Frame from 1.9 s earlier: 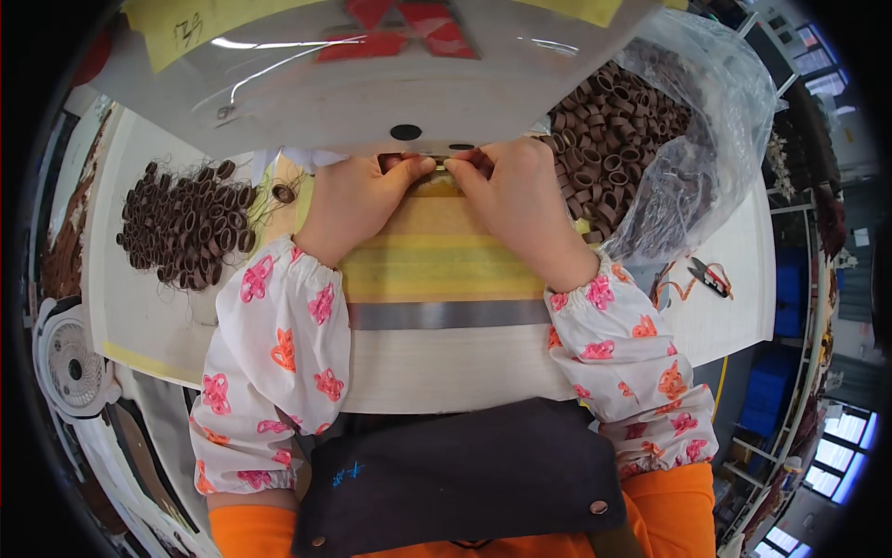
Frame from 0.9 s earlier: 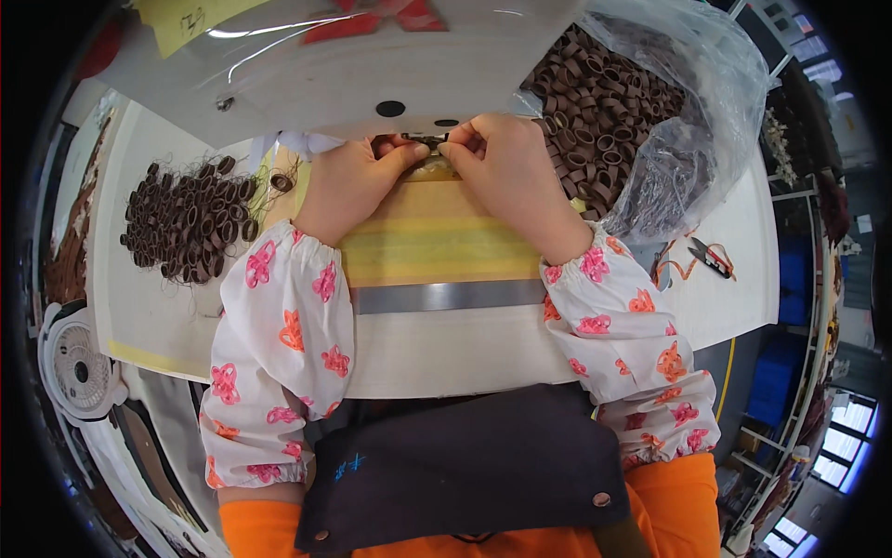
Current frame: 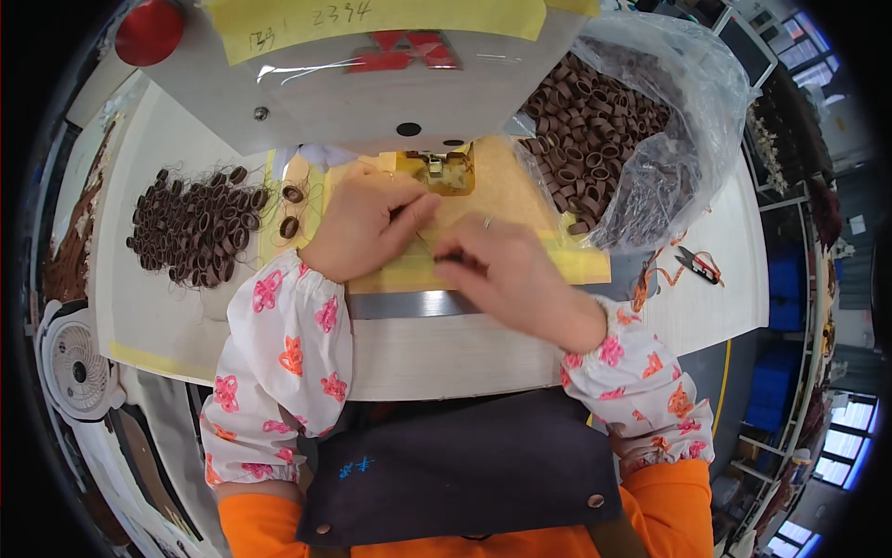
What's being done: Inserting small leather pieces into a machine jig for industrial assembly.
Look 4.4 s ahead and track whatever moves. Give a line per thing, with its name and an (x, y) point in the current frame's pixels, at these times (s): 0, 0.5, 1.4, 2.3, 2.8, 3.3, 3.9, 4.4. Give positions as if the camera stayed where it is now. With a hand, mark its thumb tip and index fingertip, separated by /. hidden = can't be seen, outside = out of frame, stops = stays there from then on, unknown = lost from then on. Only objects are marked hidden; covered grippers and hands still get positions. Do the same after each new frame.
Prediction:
brown leather loop: (449, 258) (428, 191) (437, 173) (437, 173) (435, 173) (431, 173) (345, 196) (331, 184)
left hand: (422, 204)/(432, 192) (420, 194)/(419, 179) (429, 176)/(411, 183) (425, 172)/(412, 169) (423, 170)/(407, 170) (423, 169)/(403, 174) (330, 199)/(312, 220) (401, 191)/(397, 159)
right hand: (444, 262)/(453, 248) (439, 196)/(453, 183) (454, 176)/(463, 169) (459, 168)/(464, 167) (453, 167)/(458, 166) (455, 168)/(463, 169) (486, 172)/(496, 167) (562, 150)/(560, 139)

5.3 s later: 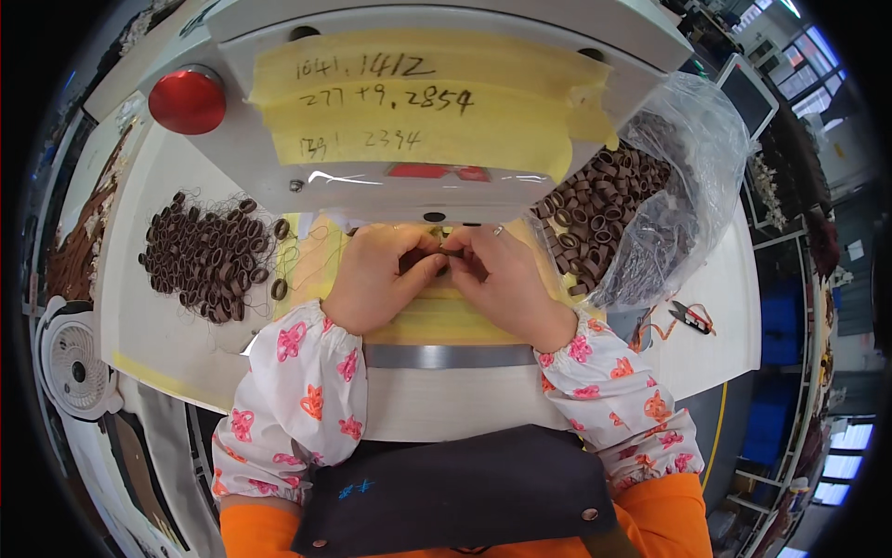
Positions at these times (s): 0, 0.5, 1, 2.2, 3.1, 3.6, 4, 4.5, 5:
brown leather loop: (443, 251) (416, 239) (430, 258) (412, 266) (449, 229) (451, 225) stops
left hand: (441, 262)/(433, 251) (423, 245)/(427, 239) (418, 272)/(433, 252) (432, 277)/(428, 262) (438, 237)/(426, 227) (444, 225)/(429, 218) (437, 223)/(428, 221) (435, 223)/(423, 226) (428, 223)/(417, 212)
right hand: (457, 260)/(460, 242) (512, 226)/(520, 212) (456, 272)/(459, 261) (442, 291)/(431, 269) (463, 238)/(468, 230) (470, 226)/(472, 227) stops

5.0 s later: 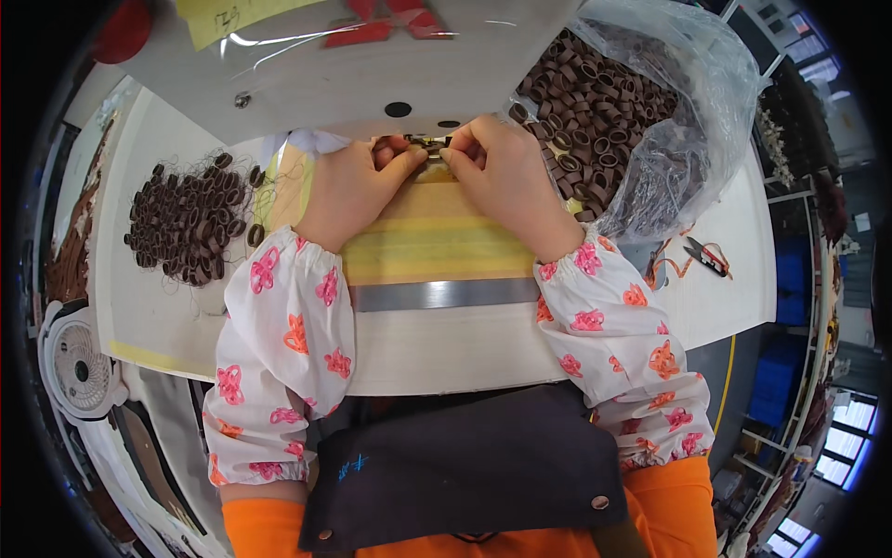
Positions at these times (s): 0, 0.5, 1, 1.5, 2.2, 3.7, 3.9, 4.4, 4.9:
brown leather loop: (433, 151) (354, 180) (272, 219) (272, 219) (272, 219) hidden hidden hidden hidden
brown leather loop: hidden (453, 193) (432, 176) (437, 160) (435, 157) (317, 199) (320, 181) stops
brown leather loop: hidden hidden hidden hidden hidden hidden hidden (462, 173) (442, 177)
left hand: (412, 155)/(401, 146) (424, 197)/(433, 187) (418, 186)/(425, 166) (430, 165)/(394, 189) (426, 157)/(409, 160) (316, 194)/(300, 214) (297, 185)/(293, 183) (405, 168)/(392, 152) (422, 186)/(416, 186)
right hand: (452, 154)/(465, 150) (441, 213)/(449, 201) (438, 189)/(449, 178) (458, 161)/(465, 154) (461, 158)/(468, 153) (511, 106)/(519, 101) (521, 105)/(517, 97) (456, 178)/(452, 162) (448, 187)/(448, 167)

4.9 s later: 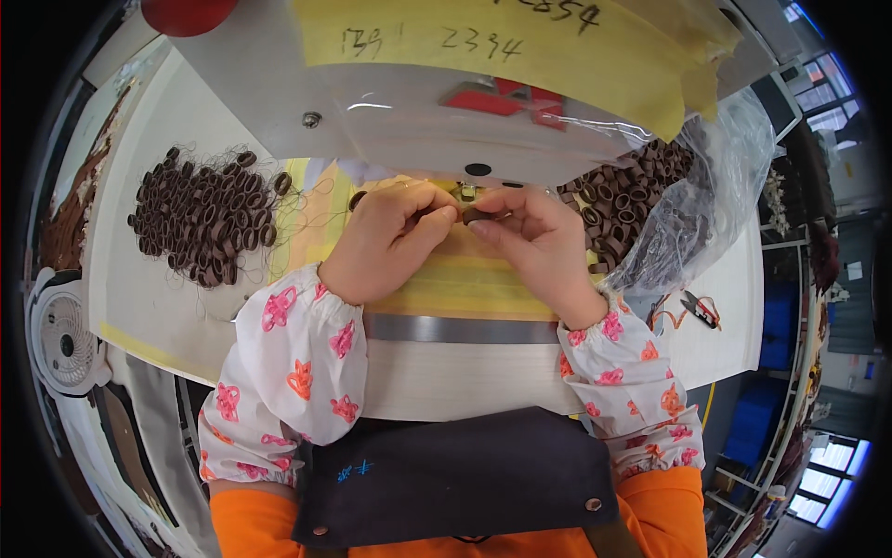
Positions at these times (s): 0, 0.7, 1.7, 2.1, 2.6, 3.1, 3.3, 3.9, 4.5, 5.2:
brown leather loop: (474, 215) (461, 214) (467, 191) (461, 188) (466, 187) (401, 200) (382, 204) (283, 233) stops
brown leather loop: hidden hidden hidden hidden hidden hidden hidden (444, 211) (464, 197) (465, 195)
left hand: (453, 220)/(444, 218) (454, 222)/(444, 209) (452, 186)/(444, 185) (449, 186)/(436, 189) (449, 184)/(438, 184) (439, 225)/(450, 219) (450, 242)/(466, 232) (442, 223)/(446, 205) (448, 197)/(424, 208) (450, 189)/(434, 197)
right hand: (477, 225)/(480, 205) (467, 225)/(479, 206) (488, 192)/(495, 192) (481, 188)/(490, 187) (481, 190)/(489, 189) (463, 204)/(476, 195) (467, 208)/(475, 207) (461, 220)/(470, 216) (484, 197)/(492, 193) (485, 192)/(497, 189)

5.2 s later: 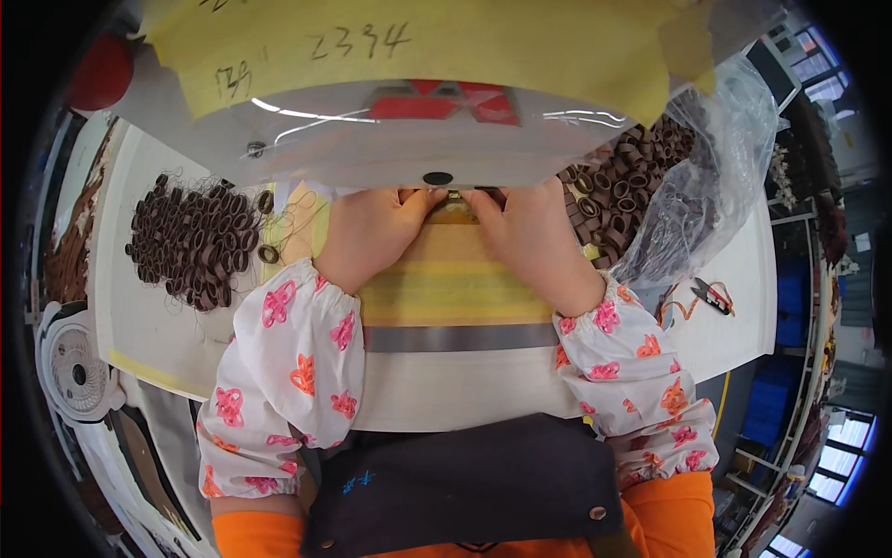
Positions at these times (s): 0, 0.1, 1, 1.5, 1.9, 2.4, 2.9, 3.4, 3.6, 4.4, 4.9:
brown leather loop: (454, 195) (453, 194) (449, 183) (329, 218) (338, 205) (338, 205) (338, 205) (338, 205) (338, 205) hidden hidden
brown leather loop: hidden hidden hidden hidden (586, 212) (472, 217) (436, 227) (451, 199) (451, 188) (451, 183) (448, 181)
left hand: (438, 191)/(423, 200) (438, 189)/(425, 201) (442, 182)/(422, 185) (310, 216)/(300, 230) (420, 209)/(412, 173) (449, 223)/(428, 213) (447, 230)/(438, 223) (442, 211)/(434, 195) (440, 202)/(429, 191) (434, 190)/(424, 183) (434, 189)/(418, 187)
right hand: (474, 191)/(486, 187) (475, 191)/(486, 187) (466, 191)/(480, 184) (576, 201)/(590, 195) (586, 207)/(590, 193) (475, 227)/(469, 197) (457, 246)/(449, 219) (466, 210)/(475, 197) (474, 199)/(480, 192) (476, 185)/(486, 184) (471, 187)/(490, 185)

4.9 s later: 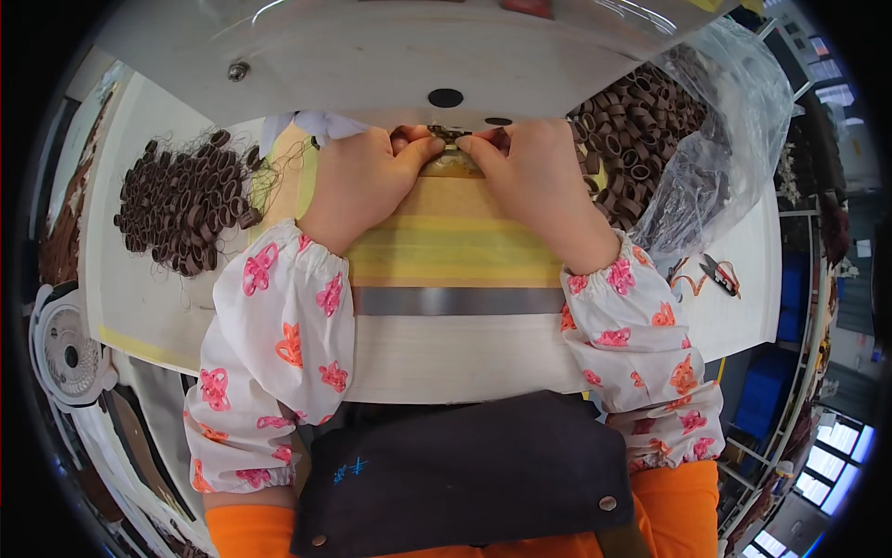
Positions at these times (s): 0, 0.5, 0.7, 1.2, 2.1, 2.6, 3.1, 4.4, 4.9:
brown leather loop: (450, 138) (450, 136) (447, 136) (402, 152) (303, 199) (303, 199) (303, 199) (303, 199) hidden
brown leather loop: hidden hidden hidden (463, 217) (457, 153) (459, 157) hidden (432, 160) hidden
left hand: (435, 146)/(418, 144) (438, 143)/(415, 141) (425, 146)/(413, 135) (453, 193)/(462, 177) (435, 163)/(415, 170) (438, 152)/(435, 148) (433, 154)/(433, 140) (411, 178)/(381, 195) (349, 165)/(349, 141)
right hand: (475, 144)/(496, 142) (470, 141)/(491, 141) (465, 145)/(486, 143) (455, 238)/(453, 219) (476, 155)/(484, 148) (480, 150)/(489, 144) (479, 149)/(488, 144) (484, 159)/(496, 151) (611, 141)/(610, 123)

